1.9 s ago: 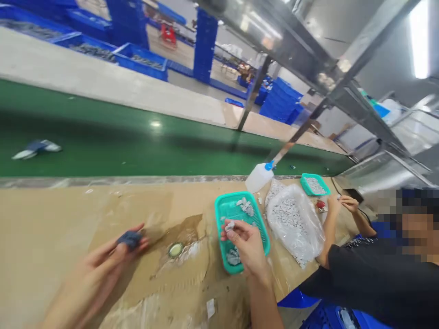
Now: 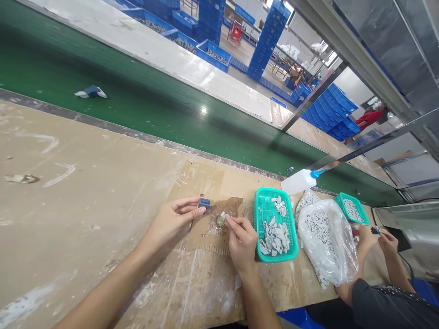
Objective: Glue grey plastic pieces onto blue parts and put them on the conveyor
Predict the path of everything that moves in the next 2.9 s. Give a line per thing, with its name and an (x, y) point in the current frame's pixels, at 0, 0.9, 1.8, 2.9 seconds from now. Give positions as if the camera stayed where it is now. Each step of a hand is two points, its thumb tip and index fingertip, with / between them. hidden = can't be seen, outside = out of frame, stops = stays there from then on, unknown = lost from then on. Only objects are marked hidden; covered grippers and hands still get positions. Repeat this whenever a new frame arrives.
blue plastic part: (204, 203) (215, 222) (208, 224) (180, 206)
small grey plastic piece: (224, 216) (222, 223) (216, 220) (204, 200)
left hand: (210, 208)/(204, 200) (221, 231)/(221, 224) (221, 228)/(219, 222) (205, 212)/(203, 201)
right hand: (234, 225)/(226, 215) (228, 228)/(224, 221) (225, 232)/(215, 223) (290, 227)/(285, 218)

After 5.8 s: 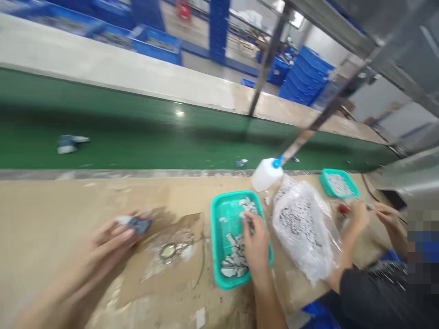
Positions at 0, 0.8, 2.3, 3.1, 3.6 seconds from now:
blue plastic part: hidden (143, 223) (177, 215) (201, 239) (199, 239)
small grey plastic piece: (244, 215) (169, 253) (149, 263) (156, 264) (149, 261)
right hand: (247, 221)/(242, 215) (168, 266)/(175, 249) (163, 269)/(148, 264) (168, 271)/(156, 262) (165, 271)/(137, 269)

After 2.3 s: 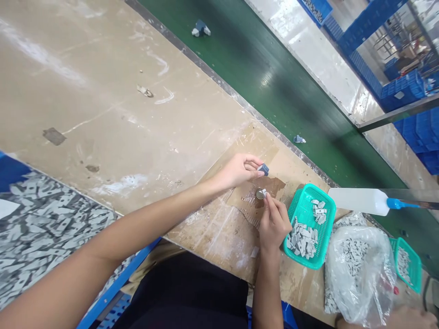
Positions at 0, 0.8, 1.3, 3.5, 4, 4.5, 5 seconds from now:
blue plastic part: (263, 169) (264, 198) (258, 196) (202, 46) stops
small grey plastic piece: (264, 193) (279, 200) (277, 194) hidden hidden hidden hidden
blue plastic part: (299, 139) (299, 139) (299, 139) (270, 100) (286, 178) (262, 164) (260, 160)
small grey plastic piece: hidden hidden hidden (316, 222) (278, 220) (270, 198) (265, 193)
left hand: (265, 176)/(265, 168) (271, 205)/(276, 199) (271, 201)/(275, 196) (277, 108)/(273, 98) (272, 180)/(272, 169) (258, 172)/(260, 157) (261, 170)/(254, 161)
right hand: (269, 203)/(267, 193) (282, 210)/(283, 200) (281, 209)/(279, 196) (316, 225)/(313, 225) (272, 222)/(273, 218) (274, 203)/(270, 195) (267, 202)/(265, 194)

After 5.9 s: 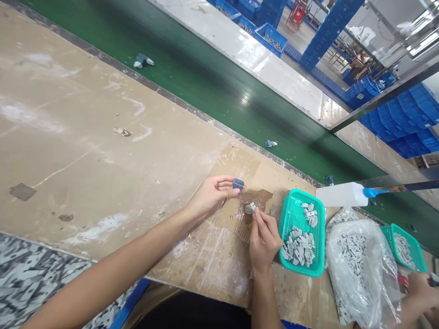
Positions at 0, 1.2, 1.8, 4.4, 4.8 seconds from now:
blue plastic part: (238, 185) (242, 209) (239, 206) (172, 71) (172, 71)
blue plastic part: (329, 179) (329, 179) (329, 179) (327, 219) (309, 200)
left hand: (243, 192)/(239, 183) (248, 217)/(254, 210) (246, 212)/(255, 204) unknown
right hand: (258, 221)/(257, 211) (259, 223)/(256, 213) (256, 222)/(249, 210) (281, 210)/(283, 205) (318, 219)/(314, 208)

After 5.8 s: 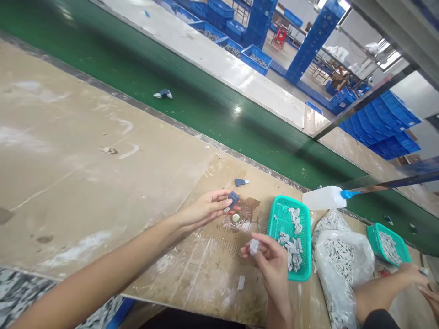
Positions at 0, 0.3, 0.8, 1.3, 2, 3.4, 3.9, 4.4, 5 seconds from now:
blue plastic part: (233, 199) (224, 185) (222, 186) (223, 190) (227, 194) (238, 217) (229, 208) (236, 129) (235, 128)
small grey plastic piece: (254, 246) (245, 221) (235, 217) (234, 216) (241, 215) (242, 215) (234, 201) (238, 126) (239, 129)
blue plastic part: hidden (276, 167) (276, 167) (276, 167) (276, 167) (276, 167) (276, 167) (276, 167) (266, 151)
left hand: (236, 202)/(239, 198) (228, 189)/(229, 184) (225, 189)/(227, 182) (227, 192)/(230, 186) (228, 201)/(228, 192) (239, 222)/(243, 209) (232, 207)/(232, 200) (239, 132)/(234, 127) (251, 154)/(250, 150)
right hand: (251, 250)/(249, 235) (248, 224)/(245, 214) (238, 224)/(237, 219) (236, 224)/(235, 220) (261, 205)/(265, 195) (246, 224)/(242, 213) (309, 246)/(302, 238) (293, 215)/(289, 211) (305, 217)/(298, 212)

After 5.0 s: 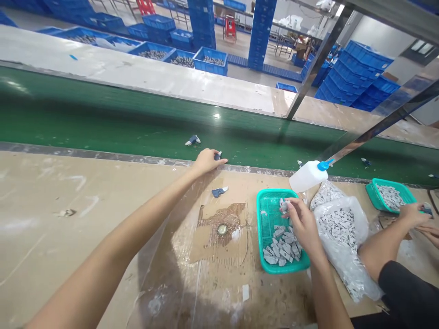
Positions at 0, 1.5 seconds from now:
blue plastic part: (217, 155) (160, 224)
small grey plastic piece: (285, 205) (216, 232)
left hand: (222, 159)/(220, 156) (197, 210)/(199, 206)
right hand: (288, 205)/(282, 202) (223, 239)/(216, 232)

